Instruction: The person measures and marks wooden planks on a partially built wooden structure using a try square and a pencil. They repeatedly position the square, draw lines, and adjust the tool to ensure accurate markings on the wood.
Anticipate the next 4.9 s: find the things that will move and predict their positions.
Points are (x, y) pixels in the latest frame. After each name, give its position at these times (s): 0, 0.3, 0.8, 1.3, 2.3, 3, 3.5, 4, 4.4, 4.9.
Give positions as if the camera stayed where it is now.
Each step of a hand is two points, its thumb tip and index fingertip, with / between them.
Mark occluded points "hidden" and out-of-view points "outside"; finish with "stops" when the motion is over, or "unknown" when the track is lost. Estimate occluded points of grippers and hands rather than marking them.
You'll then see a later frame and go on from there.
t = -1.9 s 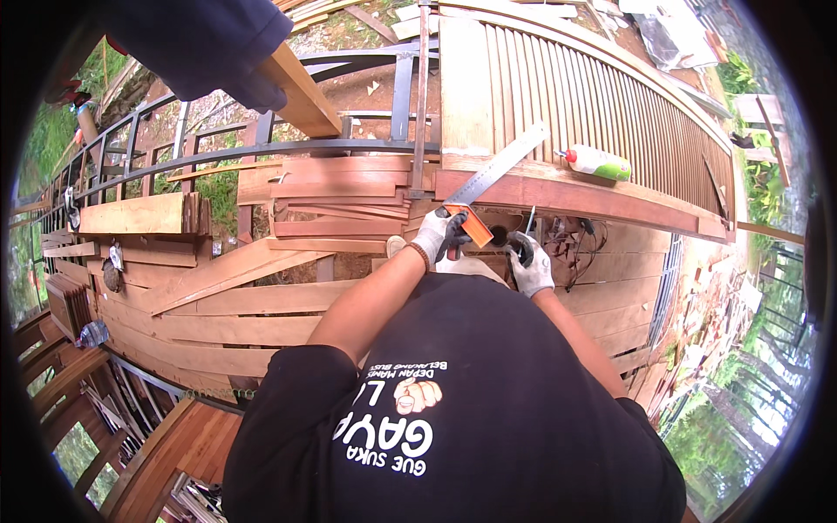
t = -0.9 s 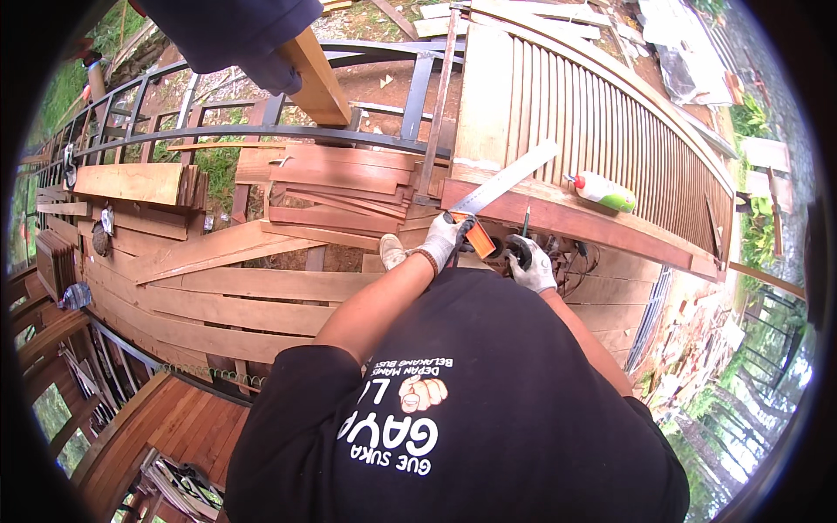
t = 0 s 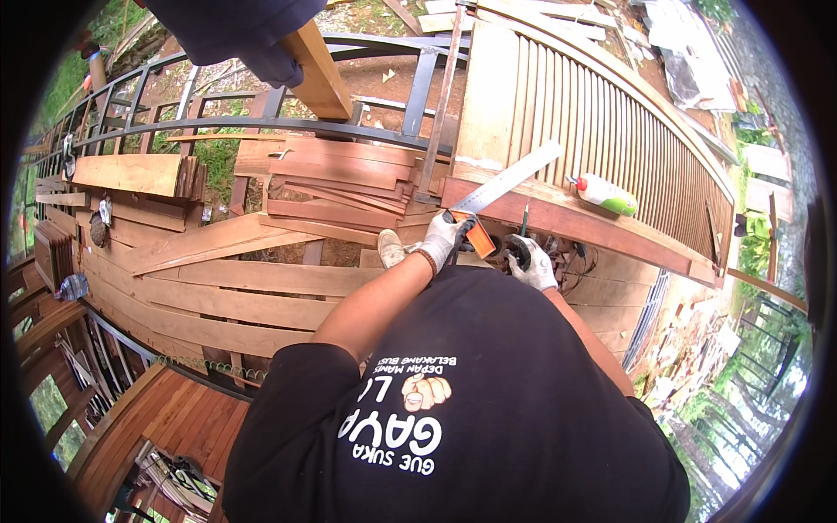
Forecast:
metal try square with orange handle: (490, 192) (490, 191) (493, 191) (489, 191) (479, 198) (486, 194) (502, 178) (504, 176) (504, 176) (491, 190)
dark green pencil: (524, 222) (523, 221) (524, 218) (487, 197) (483, 186) (504, 173) (468, 190) (467, 190) (464, 192) (510, 175)
right hand: (507, 257)/(511, 236) (507, 257)/(511, 236) (506, 257)/(512, 231) (494, 195)/(484, 193) (488, 184)/(479, 182) (505, 170)/(499, 166) (471, 191)/(465, 187) (470, 188)/(467, 185) (469, 190)/(467, 186) (515, 173)/(512, 168)

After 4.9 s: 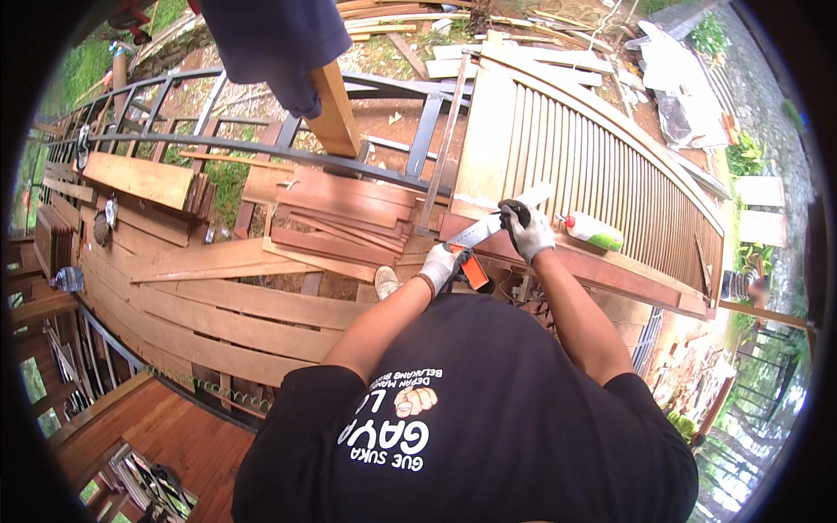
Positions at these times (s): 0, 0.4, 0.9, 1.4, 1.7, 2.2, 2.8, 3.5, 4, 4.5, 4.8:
metal try square with orange handle: (485, 228) (491, 237) (475, 252) (306, 179) (316, 201) (315, 226) (431, 91) (462, 101) (454, 110) stops
dark green pencil: (504, 212) (521, 257) (480, 282) (501, 308) (518, 334) (520, 304) (524, 196) (522, 146) stops
left hand: (469, 251)/(468, 251) (473, 261)/(474, 258) (442, 286)/(442, 281) (300, 229)/(295, 213) (303, 235)/(292, 216) (311, 268)/(310, 243) (431, 148)/(416, 104) (448, 146)/(444, 109) (443, 149)/(440, 118) stops
right hand: (508, 211)/(505, 206) (506, 286)/(513, 264) (455, 311)/(468, 285) (478, 328)/(486, 318) (498, 338)/(497, 339) (507, 313)/(507, 313) (496, 207)/(507, 192) (486, 150)/(513, 136) stops

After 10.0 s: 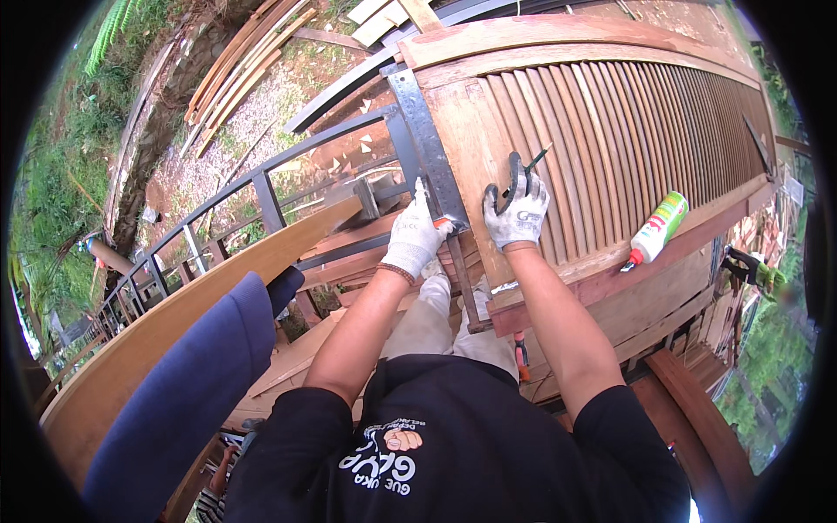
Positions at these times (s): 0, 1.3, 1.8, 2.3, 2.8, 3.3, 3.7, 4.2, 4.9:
metal try square with orange handle: (435, 161) (437, 162) (438, 161) (437, 162) (434, 163) (437, 166) (435, 162) (435, 160) (390, 172)
dark green pencil: (534, 163) (535, 161) (537, 160) (539, 164) (513, 134) (447, 80) (443, 85) (443, 84) (458, 76)
left hand: (450, 227)/(417, 181) (450, 230)/(422, 182) (450, 227)/(423, 180) (452, 228)/(423, 182) (446, 225)/(416, 178) (450, 236)/(421, 185) (450, 236)/(423, 186) (451, 237)/(422, 186) (423, 231)/(387, 187)
right hand: (491, 189)/(519, 154) (493, 189)/(519, 155) (494, 189)/(520, 154) (493, 191)/(524, 155) (487, 150)/(492, 130) (445, 85)/(444, 72) (436, 86)/(435, 73) (437, 88)/(436, 74) (437, 94)/(443, 77)

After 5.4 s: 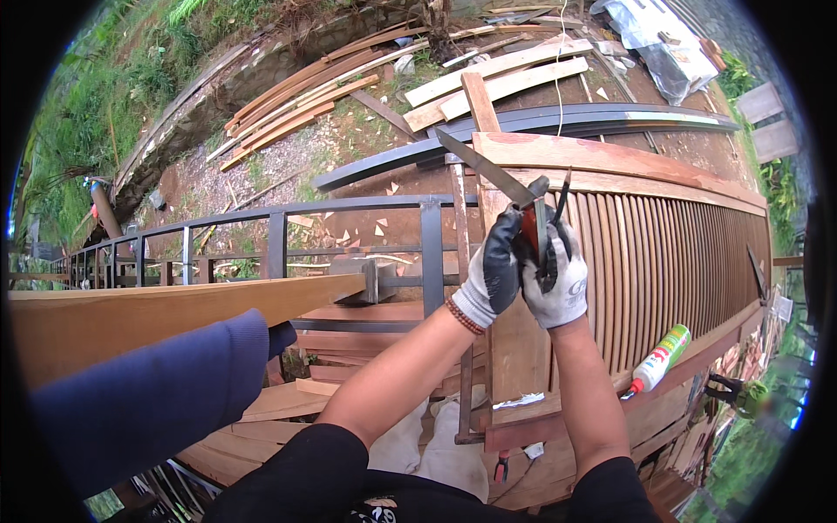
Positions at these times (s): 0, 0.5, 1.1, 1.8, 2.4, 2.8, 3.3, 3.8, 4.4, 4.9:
metal try square with orange handle: (507, 184) (492, 145) (486, 140) (484, 134) (485, 135) (484, 137) (484, 141) (490, 168) (490, 155) (490, 156)
dark green pencil: (562, 199) (508, 155) (502, 144) (493, 148) (493, 145) (503, 124) (531, 145) (528, 188) (518, 180) (518, 179)
left hand: (510, 208)/(536, 186) (479, 188)/(457, 171) (491, 199)/(471, 174) (489, 199)/(482, 180) (487, 194)/(481, 180) (484, 193)/(481, 178) (489, 193)/(483, 184) stops
right hand: (531, 263)/(544, 224) (526, 190)/(514, 161) (518, 186)/(510, 158) (516, 192)/(504, 162) (516, 189)/(504, 160) (517, 187)/(506, 147) (538, 151)/(526, 137) (509, 181)/(508, 164) (501, 177)/(496, 163) (502, 177)/(496, 163)

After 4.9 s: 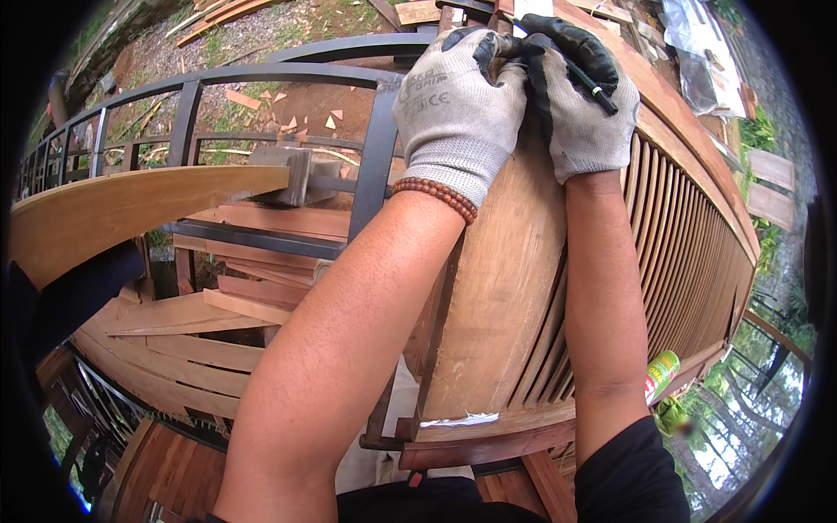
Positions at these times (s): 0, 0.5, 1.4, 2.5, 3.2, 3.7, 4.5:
metal try square with orange handle: (531, 9) (532, 7) outside outside outside outside outside
dark green pencil: (569, 65) (569, 67) (581, 76) (574, 78) (598, 83) (594, 80) (606, 73)
left hand: (517, 62)/(502, 55) (515, 65)/(498, 55) (503, 61)/(490, 46) (492, 74)/(486, 46) (498, 68)/(488, 46) (505, 76)/(503, 34) (572, 98)/(568, 58)
right hand: (542, 50)/(536, 26) (540, 51)/(537, 27) (572, 95)/(553, 50) (563, 98)/(553, 51) (577, 101)/(581, 55) (567, 100)/(580, 51) (582, 102)/(594, 52)

